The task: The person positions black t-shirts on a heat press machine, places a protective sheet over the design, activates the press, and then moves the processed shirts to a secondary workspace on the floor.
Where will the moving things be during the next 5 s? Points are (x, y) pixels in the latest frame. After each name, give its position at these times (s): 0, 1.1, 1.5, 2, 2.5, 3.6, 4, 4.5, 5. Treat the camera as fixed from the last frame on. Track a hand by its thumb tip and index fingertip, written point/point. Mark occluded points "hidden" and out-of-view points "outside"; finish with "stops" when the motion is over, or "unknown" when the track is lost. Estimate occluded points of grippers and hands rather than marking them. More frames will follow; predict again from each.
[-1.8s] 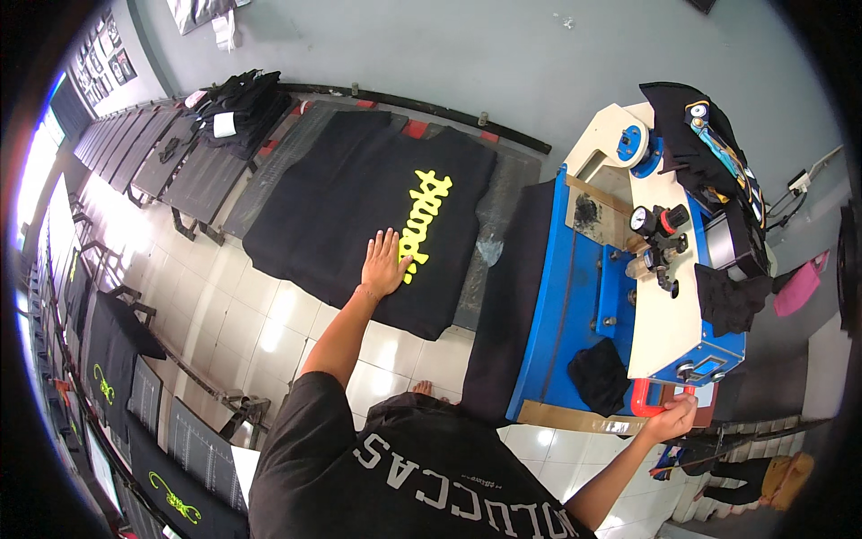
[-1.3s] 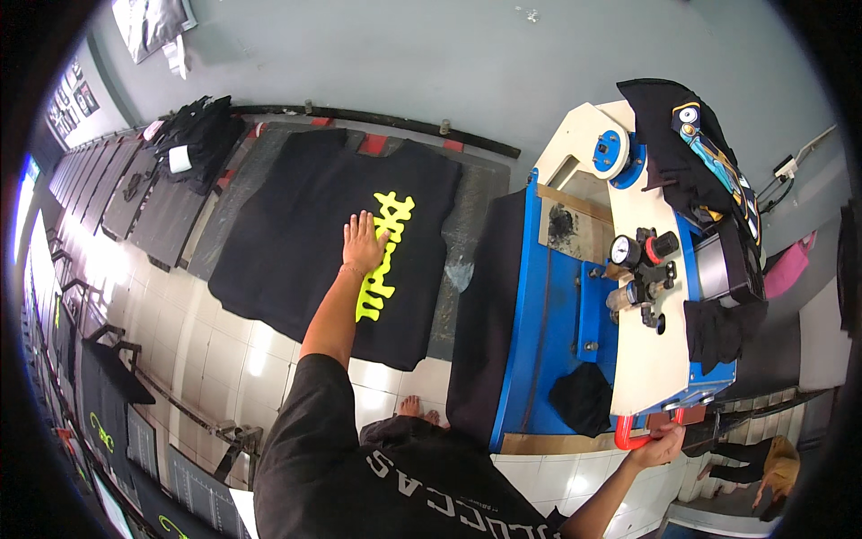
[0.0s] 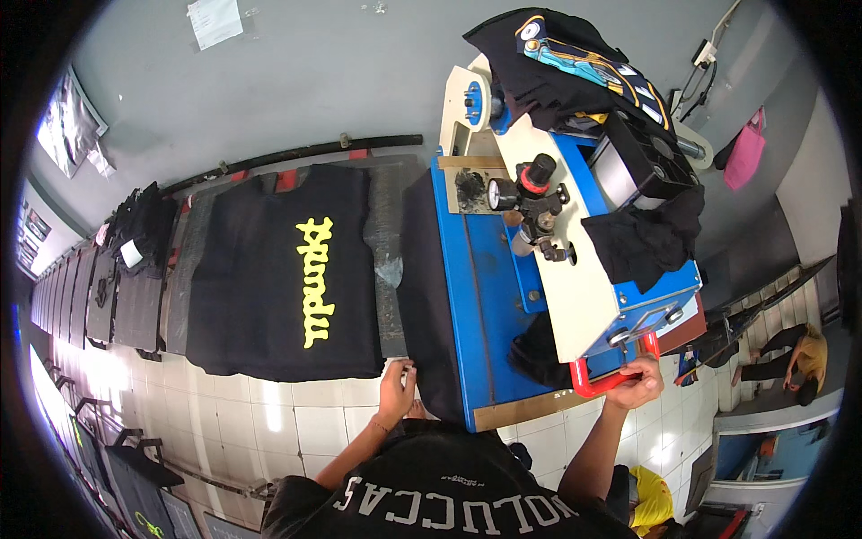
blue and cream heat press head with red handle: (545, 269) (650, 240) (664, 237) (616, 227) stops
black t-shirt with neon yellow lettering: (428, 296) (481, 298) (489, 304) (485, 297) (235, 238) (124, 301) (159, 306) (171, 298) (273, 401)
white protective sheet: hidden (534, 292) (534, 292) (538, 290) hidden (205, 260) (231, 286) (243, 292) (240, 303)
left hand: (413, 371)/(407, 361) (386, 404)/(392, 399) (357, 403)/(365, 400) (345, 392)/(355, 393) (72, 287)/(81, 264) (134, 334)/(142, 336) (169, 357)/(175, 363) (178, 361)/(182, 370) (195, 294)/(196, 286)
right hand: (649, 375)/(629, 366) (687, 300)/(695, 300) (694, 295)/(707, 291) (620, 363)/(614, 363) (683, 88)/(653, 76) (288, 333)/(294, 337) (318, 374)/(324, 379) (322, 387)/(330, 389) (401, 456)/(403, 456)

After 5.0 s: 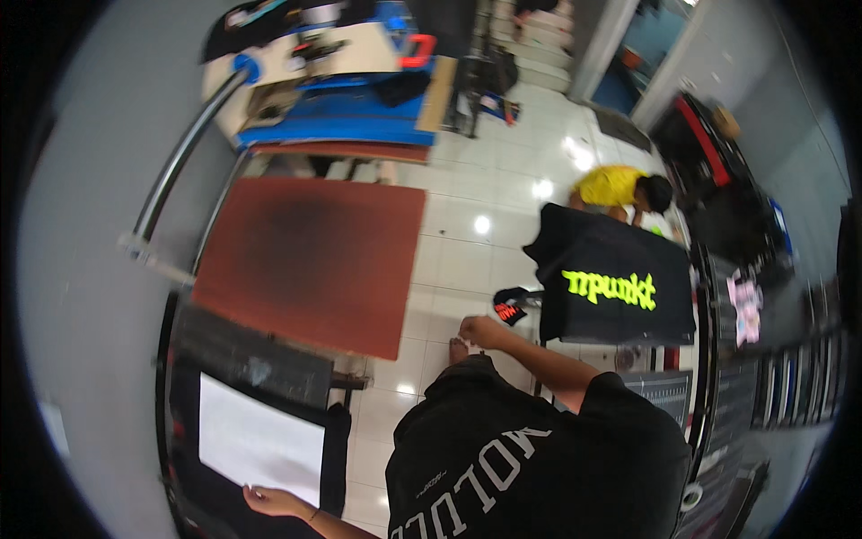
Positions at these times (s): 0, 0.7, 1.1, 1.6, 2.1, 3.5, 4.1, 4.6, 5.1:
black t-shirt with neon yellow lettering: (613, 276) (613, 276) (613, 269) (616, 282) (617, 272) (197, 312) (302, 333) (309, 332) (315, 313)
left hand: (251, 488)/(244, 486) (533, 281)/(526, 285) (518, 215)/(515, 228) (529, 284)/(531, 290) (544, 243)/(557, 253) outside/(205, 536) (382, 465)/(385, 457) (396, 462)/(397, 453) (504, 528)/outside
right hand: (462, 334)/(464, 333) (562, 347)/(555, 352) (554, 347)/(550, 354) (575, 334)/(564, 345) (583, 307)/(576, 303) (310, 82)/(301, 95) (397, 237)/(407, 237) (417, 236)/(426, 242) (368, 323)/(350, 313)

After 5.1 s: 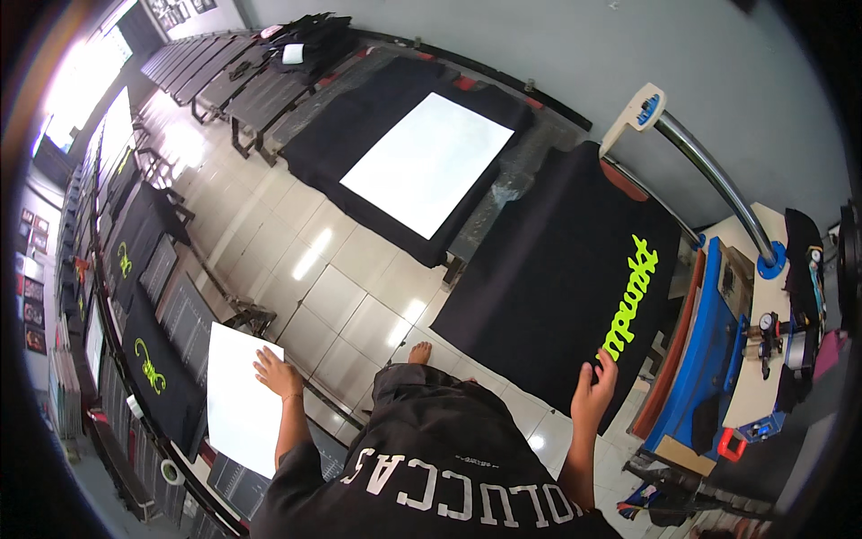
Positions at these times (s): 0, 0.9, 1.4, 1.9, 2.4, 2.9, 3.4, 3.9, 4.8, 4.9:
blue and cream heat press head with red handle: (738, 357) (738, 357) (727, 352) (728, 355) (719, 356) (721, 357) (728, 350) stops
white protective sheet: (428, 162) (428, 162) (428, 162) (428, 162) (428, 162) (428, 162) (428, 162) (428, 162) (587, 234) (596, 231)
white protective sheet: (245, 398) (624, 296) (624, 307) (629, 312) (629, 312) hidden hidden hidden hidden hidden
left hand: (284, 365)/(262, 343) (552, 331)/(572, 352) (541, 320)/(554, 348) (550, 332)/(570, 357) (592, 375)/(626, 363) (597, 381)/(614, 366) (547, 335)/(548, 319) (486, 279)/(462, 269) (556, 293)/(556, 259) unknown
right hand: (589, 367)/(602, 353) (683, 477)/(683, 471) (725, 434)/(724, 436) (716, 427)/(720, 440) (738, 448)/(754, 445) (739, 451)/(756, 441) (737, 450)/(757, 439) (702, 433)/(702, 423) (618, 250)/(621, 253) (635, 230)/(639, 234)

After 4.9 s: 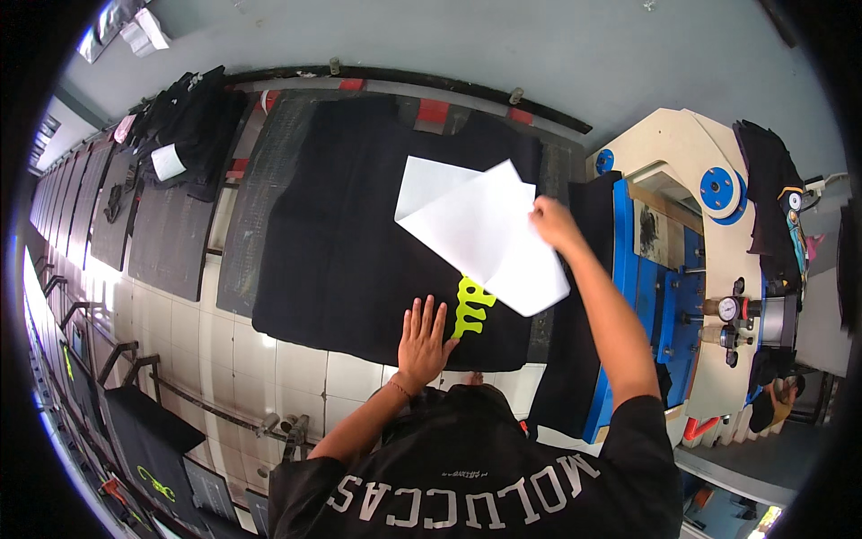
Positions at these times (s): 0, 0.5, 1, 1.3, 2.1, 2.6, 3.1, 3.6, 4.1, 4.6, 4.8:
white protective sheet: (482, 232) (527, 129) (598, 47) (710, 191) (651, 426) (646, 407) (582, 486) outside outside outside outside
right hand: (529, 213)/(536, 213) (590, 64)/(594, 66) (724, 25)/(732, 25) (818, 342)/(826, 324) (731, 494)/(741, 491) (772, 434)/(771, 423) (743, 413)/(744, 400) (744, 402)/(744, 394) (733, 394)/(731, 386) (731, 396)/(724, 392) (731, 398)/(724, 394)

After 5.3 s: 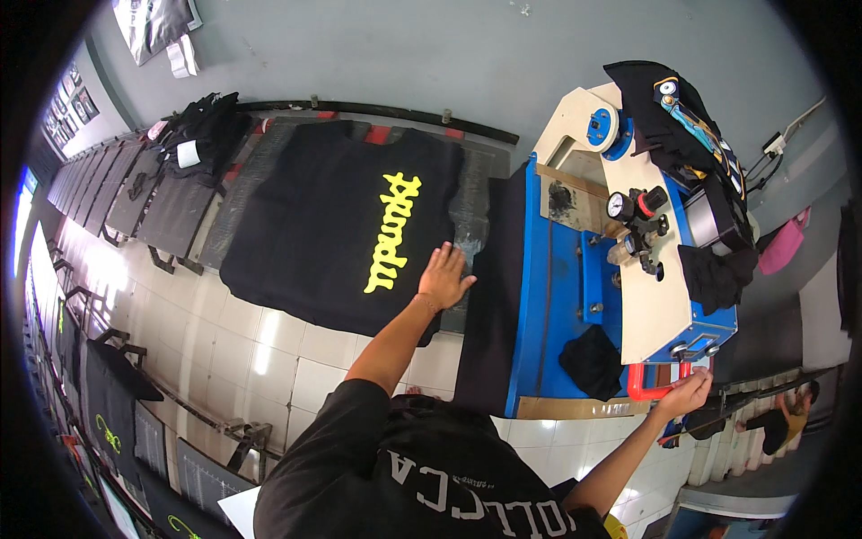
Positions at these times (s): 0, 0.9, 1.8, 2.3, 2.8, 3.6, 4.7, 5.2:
blue and cream heat press head with red handle: (606, 276) (606, 276) (606, 276) (606, 276) (607, 278) (626, 276) (661, 267) (661, 267)
black t-shirt with neon yellow lettering: (492, 296) (492, 296) (492, 296) (492, 296) (492, 296) (464, 286) (390, 278) (300, 309)
white protective sheet: hidden hidden hidden hidden hidden (514, 289) (514, 289) (398, 320)
left hand: (473, 276)/(460, 248) (387, 309)/(364, 289) (374, 298)/(357, 278) (409, 304)/(387, 280) (470, 360)/(470, 331) (379, 368)/(385, 371) (241, 322)/(251, 317) (172, 289)/(182, 283)
right hand: (705, 370)/(694, 368) (704, 366)/(694, 362) (704, 365)/(695, 361) (704, 363)/(696, 359) (679, 387)/(667, 376) (690, 365)/(678, 362) (496, 401)/(503, 406) (510, 423)/(535, 390)

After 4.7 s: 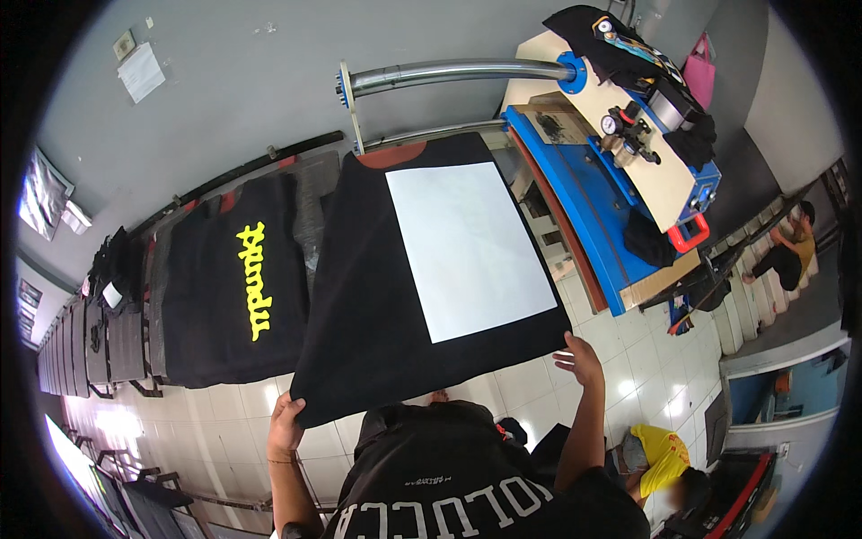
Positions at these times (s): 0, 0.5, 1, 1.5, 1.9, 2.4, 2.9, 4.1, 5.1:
black t-shirt with neon yellow lettering: (418, 276) (371, 346) (254, 248) (171, 230) (225, 302) (240, 304) (250, 288) stops
white protective sheet: (469, 249) (447, 309) (306, 241) (195, 181) (239, 282) (246, 289) (290, 276) stops
black t-shirt with neon yellow lettering: hidden hidden hidden hidden hidden hidden (607, 501) (636, 516) (687, 448)
left hand: (300, 402)/(306, 391) (205, 411)/(212, 398) (86, 242)/(91, 235) (75, 309)/(78, 296) (171, 381)/(178, 379) (187, 392)/(195, 390) (189, 353)/(184, 349) (622, 469)/(664, 455) (755, 369)/(763, 389)
right hand: (566, 333)/(569, 337) (622, 322)/(617, 290) (308, 42)/(307, 47) (279, 163)/(283, 157) (345, 348)/(346, 353) (357, 368)/(360, 371) (408, 404)/(413, 402) (609, 527)/(623, 522) (597, 424)/(639, 422)

